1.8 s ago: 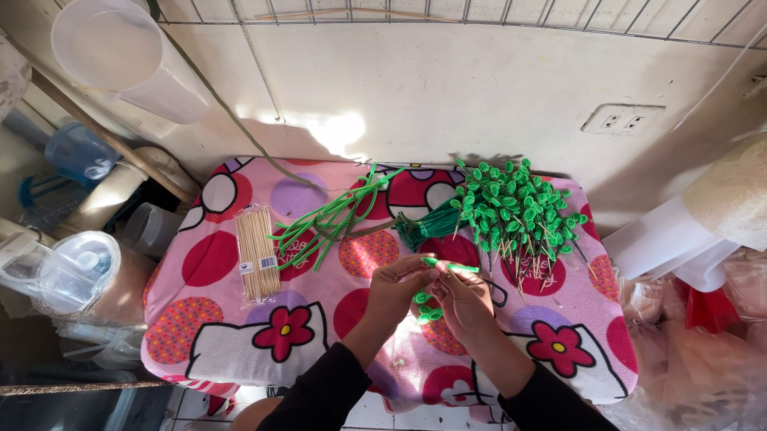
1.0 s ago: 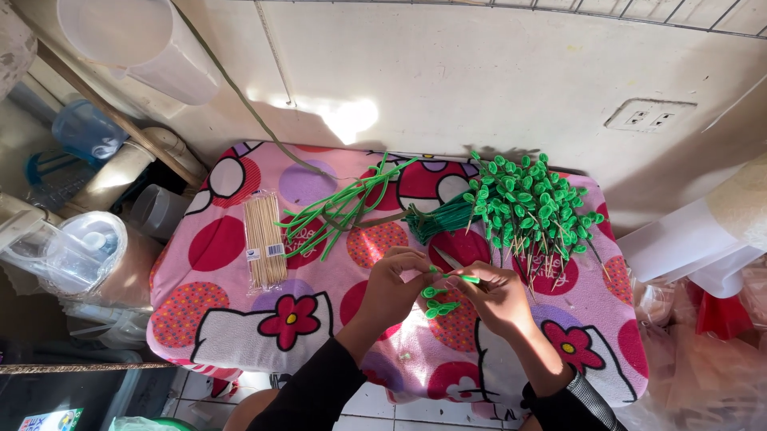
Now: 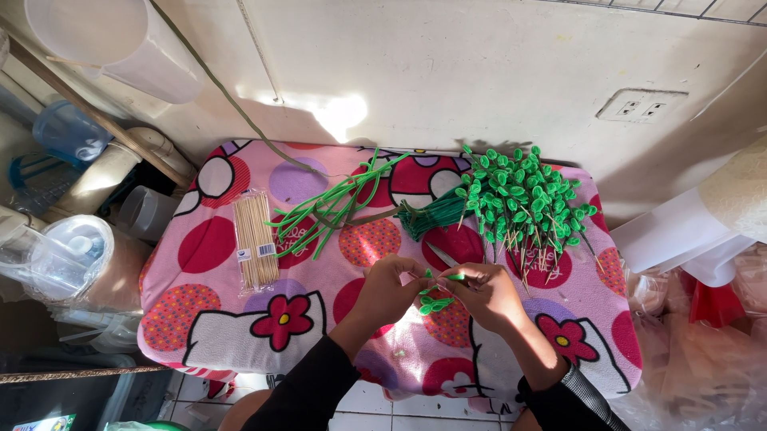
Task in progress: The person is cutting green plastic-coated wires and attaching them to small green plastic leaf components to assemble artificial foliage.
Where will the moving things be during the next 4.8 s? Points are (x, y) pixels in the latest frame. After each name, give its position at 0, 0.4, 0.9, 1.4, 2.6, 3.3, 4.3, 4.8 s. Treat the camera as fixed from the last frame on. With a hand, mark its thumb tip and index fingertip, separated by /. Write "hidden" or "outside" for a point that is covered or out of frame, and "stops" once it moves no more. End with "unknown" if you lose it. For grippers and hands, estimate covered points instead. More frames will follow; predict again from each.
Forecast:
green pipe-cleaner leaf: (437, 275) (431, 283) (431, 270) (428, 283) (418, 286) (416, 286) (444, 287) hidden
left hand: (435, 283)/(432, 282) (421, 293)/(419, 291) (427, 279)/(429, 277) (427, 295)/(429, 294) (407, 284)/(413, 285) (411, 288)/(417, 287) (329, 253)/(330, 249) (279, 274)/(274, 275)
right hand: (440, 279)/(436, 276) (429, 289)/(436, 295) (425, 269)/(424, 275) (433, 282)/(427, 281) (426, 292)/(421, 286) (421, 282)/(414, 276) (442, 285)/(444, 285) (439, 293)/(440, 295)

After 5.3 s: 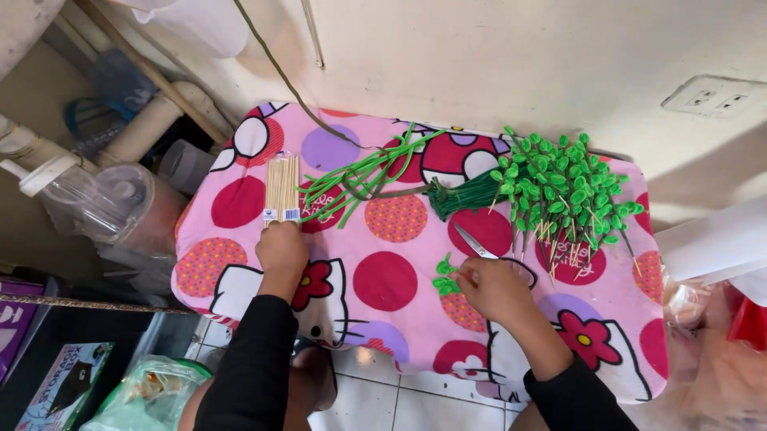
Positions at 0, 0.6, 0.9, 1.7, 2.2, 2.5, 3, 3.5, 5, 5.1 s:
green pipe-cleaner leaf: hidden hidden hidden (455, 282) (444, 275) (437, 271) hidden hidden (448, 236) (448, 236)
wooden skewer: hidden hidden hidden hidden (304, 277) (397, 296) (439, 287) (428, 260) (420, 248) (420, 248)
left hand: (291, 238)/(290, 238) (295, 239)/(296, 234) (286, 238)/(284, 238) (294, 237)/(279, 245) (310, 302)/(296, 314) (374, 333)/(361, 338) (415, 315)/(409, 311) (432, 257)/(437, 263) (435, 240)/(443, 238) (432, 242)/(440, 239)
right hand: (457, 281)/(459, 278) (453, 285)/(458, 283) (454, 287)/(459, 283) (451, 289)/(457, 287) (448, 291)/(453, 288) (441, 266)/(426, 269) (478, 258)/(470, 257) (458, 249)/(453, 230) (441, 246)/(445, 237) (443, 240)/(444, 237)

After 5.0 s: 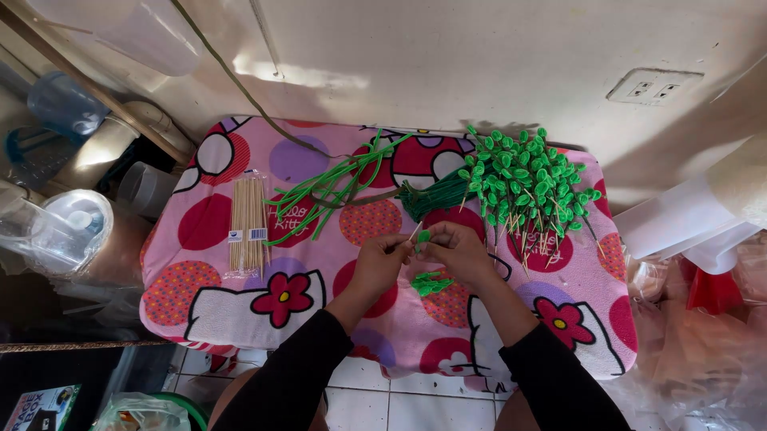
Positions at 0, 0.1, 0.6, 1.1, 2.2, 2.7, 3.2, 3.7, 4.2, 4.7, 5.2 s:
green pipe-cleaner leaf: (423, 237) (423, 237) (431, 224) (431, 224) (431, 229) (431, 241) (435, 242) (437, 245) (427, 251) (383, 223) (392, 227)
wooden skewer: (397, 251) (396, 251) (398, 263) (397, 261) (389, 262) (362, 254) (363, 249) (365, 247) (357, 251) (310, 242) (322, 243)
left hand: (410, 242)/(418, 240) (408, 245)/(415, 240) (414, 248)/(422, 241) (421, 242)/(425, 238) (426, 243)/(427, 240) (413, 244)/(410, 251) (424, 240)/(420, 241) (421, 243)/(424, 244) (412, 250)/(415, 251) (357, 238)/(366, 231) (367, 242)/(375, 235)
right hand: (417, 247)/(420, 238) (418, 241)/(419, 238) (431, 228)/(430, 229) (430, 227)/(429, 227) (431, 231)/(430, 229) (426, 243)/(421, 234) (433, 243)/(432, 242) (438, 245)/(436, 246) (431, 252)/(429, 250) (416, 218)/(415, 208) (417, 222)/(413, 199)

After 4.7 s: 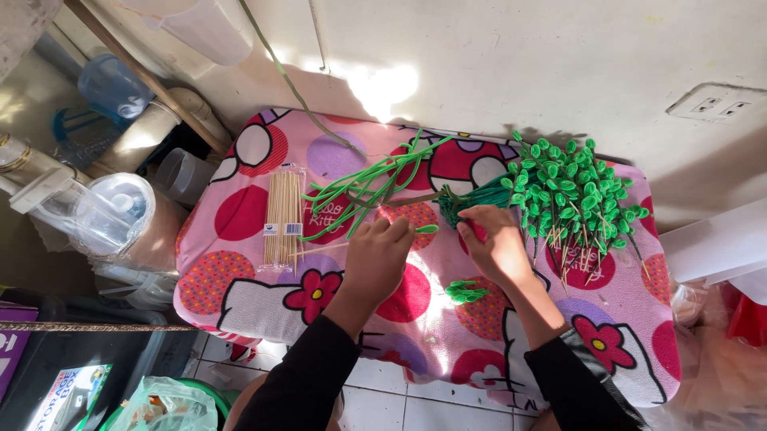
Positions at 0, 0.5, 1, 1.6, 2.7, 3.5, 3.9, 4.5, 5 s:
green pipe-cleaner leaf: (427, 229) (433, 233) (481, 279) (496, 268) (463, 225) (467, 228) (466, 227) (477, 240) (481, 242)
wooden skewer: (351, 243) (361, 244) (405, 257) (421, 257) (388, 254) (390, 254) (392, 255) (397, 262) (402, 262)
long olive-green floral tape strip: (336, 138) (336, 138) (368, 164) (377, 179) (369, 175) (367, 174) (366, 175) (368, 177) (371, 179)
left hand: (399, 242)/(409, 235) (407, 246)/(415, 239) (456, 271)/(464, 273) (475, 267)/(488, 264) (447, 231)/(448, 231) (451, 235)/(451, 231) (447, 234)/(449, 234) (458, 251)/(459, 251) (463, 250)/(471, 246)
right hand: (459, 225)/(459, 215) (460, 230)/(456, 205) (639, 203)/(655, 187) (658, 295)/(686, 291) (473, 250)/(470, 233) (464, 245)/(464, 246) (462, 237)/(461, 237) (463, 245)/(463, 250) (465, 248)/(464, 246)

